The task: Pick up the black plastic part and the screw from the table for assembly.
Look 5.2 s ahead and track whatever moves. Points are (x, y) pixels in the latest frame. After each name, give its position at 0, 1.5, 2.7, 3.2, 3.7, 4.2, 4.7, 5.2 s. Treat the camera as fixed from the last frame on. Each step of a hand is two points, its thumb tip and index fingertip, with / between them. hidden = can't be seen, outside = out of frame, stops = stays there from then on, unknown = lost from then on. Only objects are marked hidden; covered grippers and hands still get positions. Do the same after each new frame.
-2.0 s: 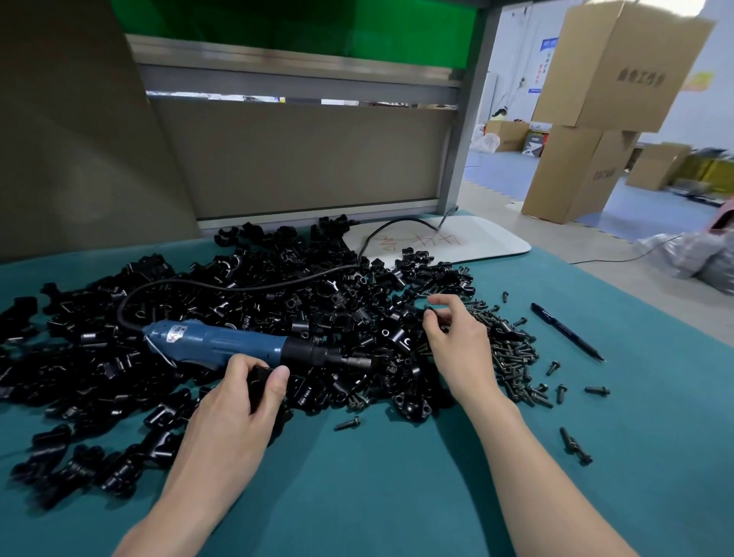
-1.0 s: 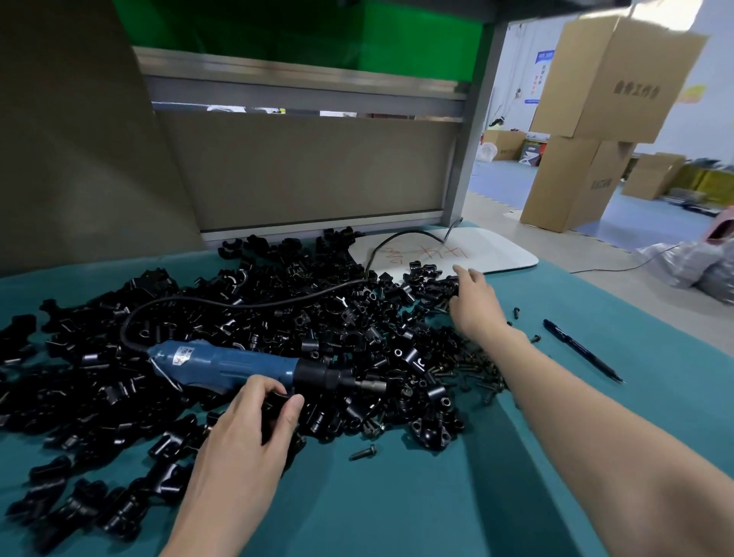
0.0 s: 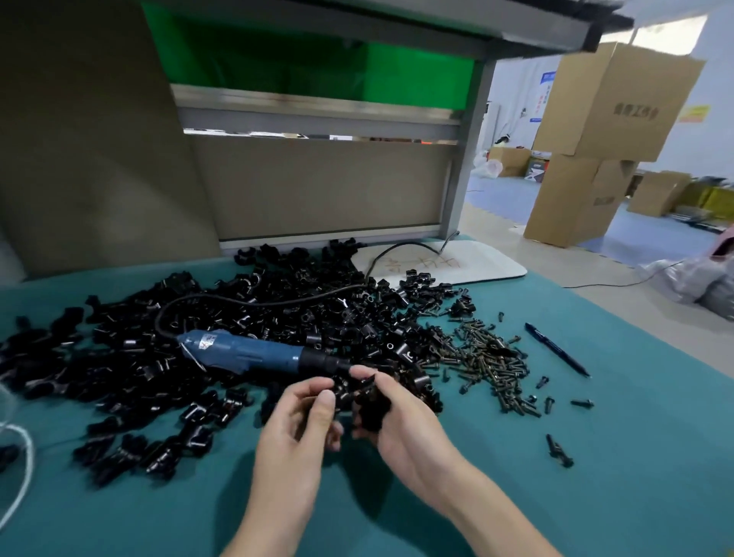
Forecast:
small black clamp cap: (335, 397) (317, 392) hidden hidden hidden (323, 385) (340, 387) (333, 393)
black clamp bracket: (372, 405) (362, 387) hidden hidden hidden hidden hidden hidden
left hand: (330, 397)/(335, 382) (313, 388)/(315, 364) unknown
right hand: (371, 373)/(345, 374) (378, 376)/(356, 353) unknown

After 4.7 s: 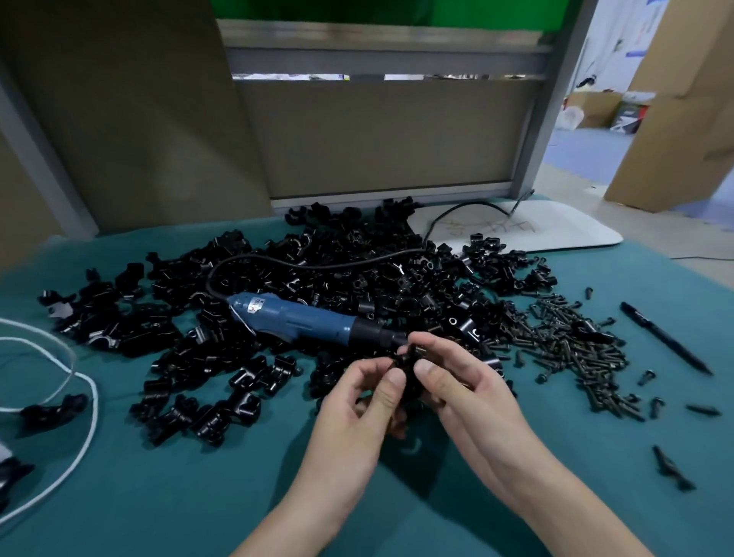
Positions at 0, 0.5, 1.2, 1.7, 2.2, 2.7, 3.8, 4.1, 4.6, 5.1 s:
small black clamp cap: (400, 370) (391, 376) (401, 378) (401, 380) (401, 382) (401, 384) (389, 399) stops
black clamp body: (420, 374) (409, 377) (417, 382) (429, 390) (440, 397) (422, 392) (413, 402) stops
dark metal screw: hidden hidden hidden hidden (477, 318) (379, 379) (377, 390) stops
left hand: (404, 369)/(408, 364) (385, 369)/(396, 362) (391, 372)/(404, 369) (563, 349)/(542, 344) (481, 321)/(491, 320) (371, 385)/(372, 376) (377, 383)/(378, 399) (385, 394)/(382, 383) (381, 393)/(382, 391) (380, 391)/(383, 391)
right hand: (411, 360)/(404, 333) (410, 379)/(402, 337) (414, 369)/(403, 340) unknown

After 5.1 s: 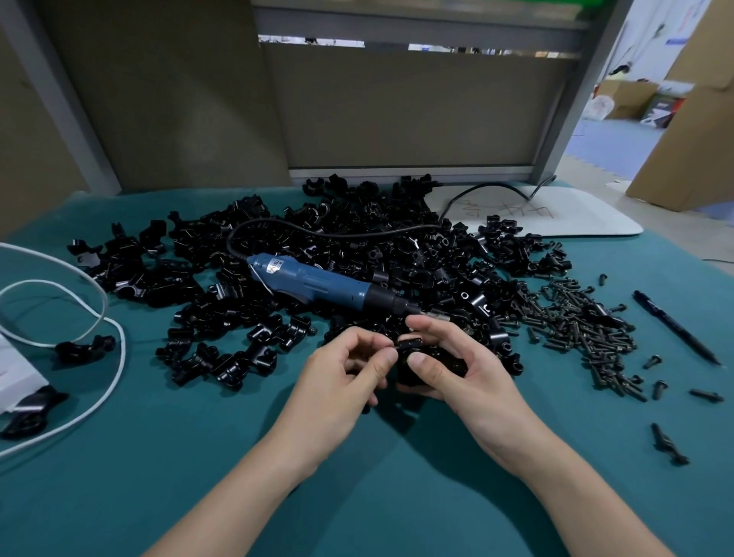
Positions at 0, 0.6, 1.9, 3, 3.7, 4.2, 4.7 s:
small black clamp cap: (404, 358) (406, 357) (677, 314) (426, 342) stops
black clamp body: (425, 363) (427, 362) (684, 329) (443, 353) stops
dark metal screw: (392, 347) (393, 344) (700, 294) (424, 326) (423, 330) stops
dark metal screw: hidden hidden (579, 342) (416, 350) stops
left hand: (393, 351)/(395, 351) (397, 348)/(395, 346) (569, 378)/(585, 367) (417, 358)/(422, 349) (431, 362)/(424, 354) (430, 361)/(423, 351) (426, 359)/(422, 366)
right hand: (414, 357)/(405, 321) (414, 356)/(406, 320) (704, 307)/(710, 295) (437, 333)/(429, 323) stops

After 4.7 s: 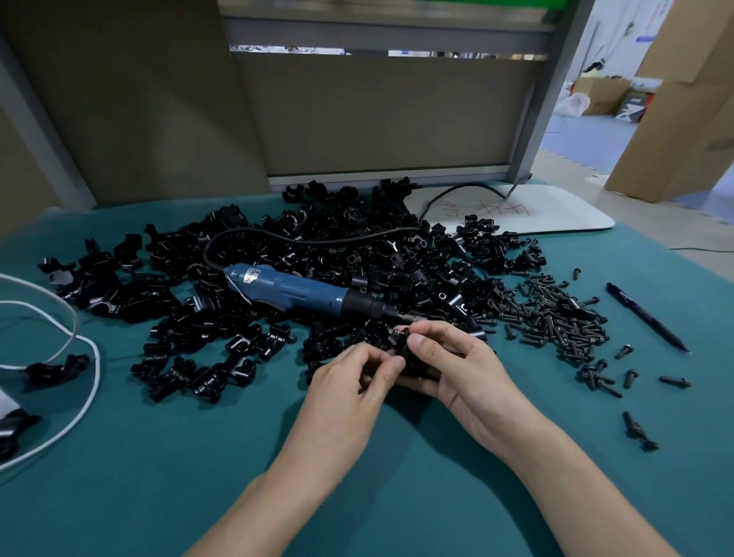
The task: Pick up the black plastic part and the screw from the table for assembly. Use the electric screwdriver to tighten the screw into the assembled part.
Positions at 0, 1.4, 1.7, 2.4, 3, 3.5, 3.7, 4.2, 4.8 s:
blue electric screwdriver: (315, 295) (315, 295) (316, 293) (356, 229) (343, 254) (341, 259) (342, 260) (347, 261) (351, 262)
small black clamp cap: (403, 347) (415, 339) (467, 310) stops
black clamp body: (419, 357) (430, 348) (476, 319) stops
dark metal screw: (396, 334) (411, 323) (465, 295) (466, 294) (458, 298) stops
dark metal screw: (391, 356) (400, 344) (455, 316) (457, 315) (449, 322) (453, 318) (455, 318) (457, 320) (460, 323)
left hand: (401, 361)/(398, 368) (387, 359)/(386, 336) (313, 275)/(287, 309) (382, 201)/(370, 182) (352, 216)/(341, 212) (347, 219)/(339, 226) (350, 221)/(342, 230) (354, 223)/(346, 234) (359, 222)/(352, 234)
right hand: (411, 340)/(403, 329) (426, 329)/(419, 320) (482, 305)/(468, 288) (476, 299)/(474, 291) (469, 303)/(464, 295) (470, 303)/(464, 296) (473, 302)/(465, 296) (472, 304)/(465, 296) (472, 303)/(470, 284)

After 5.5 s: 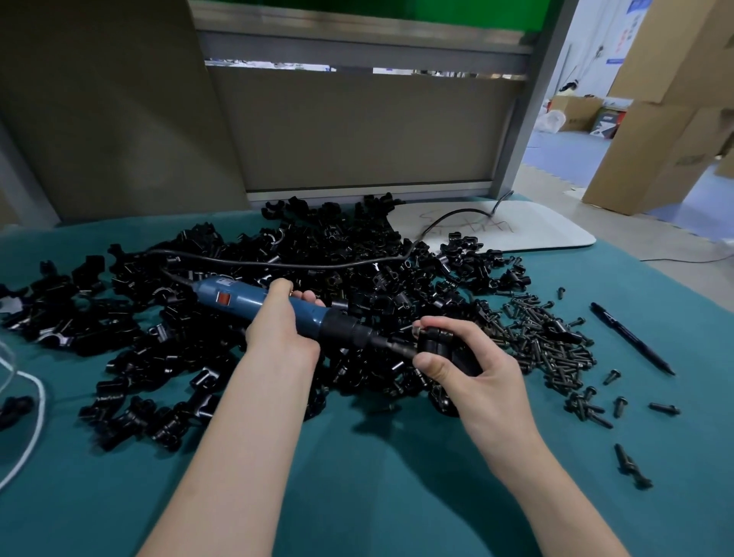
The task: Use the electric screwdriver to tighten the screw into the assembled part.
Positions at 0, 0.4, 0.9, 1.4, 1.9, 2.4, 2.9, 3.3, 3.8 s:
blue electric screwdriver: (294, 315) (281, 310) (285, 306) (292, 308) (293, 311) (296, 311) (300, 312) (300, 313) (275, 312)
small black clamp cap: (425, 343) (451, 333) (425, 351) (427, 352) (426, 353) (427, 353) (433, 352) stops
black clamp body: (448, 350) (473, 341) (444, 359) (446, 360) (445, 361) (446, 361) (453, 360) (453, 360) (456, 354)
left hand: (301, 280)/(298, 290) (286, 275)/(280, 285) (289, 270)/(284, 280) (296, 273)/(290, 282) (297, 275)/(291, 284) (299, 279)/(293, 287) (307, 284)/(297, 288) (308, 286)/(296, 289) (267, 275)/(268, 288)
right hand: (419, 360)/(421, 325) (446, 346)/(450, 312) (417, 361)/(416, 331) (417, 362)/(418, 333) (416, 363)/(417, 333) (415, 363)/(417, 333) (420, 366)/(423, 335) (418, 366)/(423, 338) (431, 354)/(428, 328)

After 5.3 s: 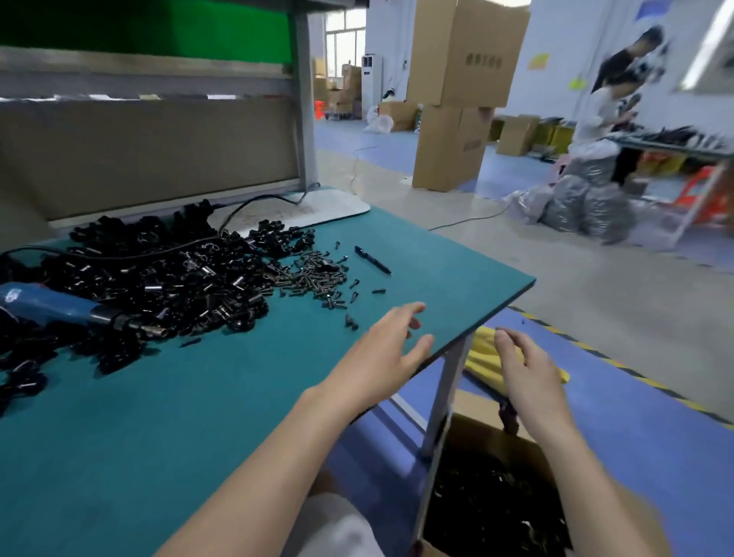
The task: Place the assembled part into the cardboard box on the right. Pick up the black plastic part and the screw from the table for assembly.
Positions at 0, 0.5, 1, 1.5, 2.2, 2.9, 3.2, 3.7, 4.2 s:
small black clamp piece: hidden hidden hidden (174, 303) (51, 284) outside outside outside outside
left hand: (432, 333)/(424, 301) (220, 344)/(201, 322) (208, 323)/(186, 310) (198, 312)/(182, 296) (66, 281)/(57, 264) outside outside outside outside
right hand: (500, 328)/(488, 326) (280, 327)/(290, 298) (224, 290)/(225, 275) (223, 286)/(216, 286) (224, 285)/(215, 280) (188, 308)/(178, 302) (91, 366)/(64, 356) outside outside

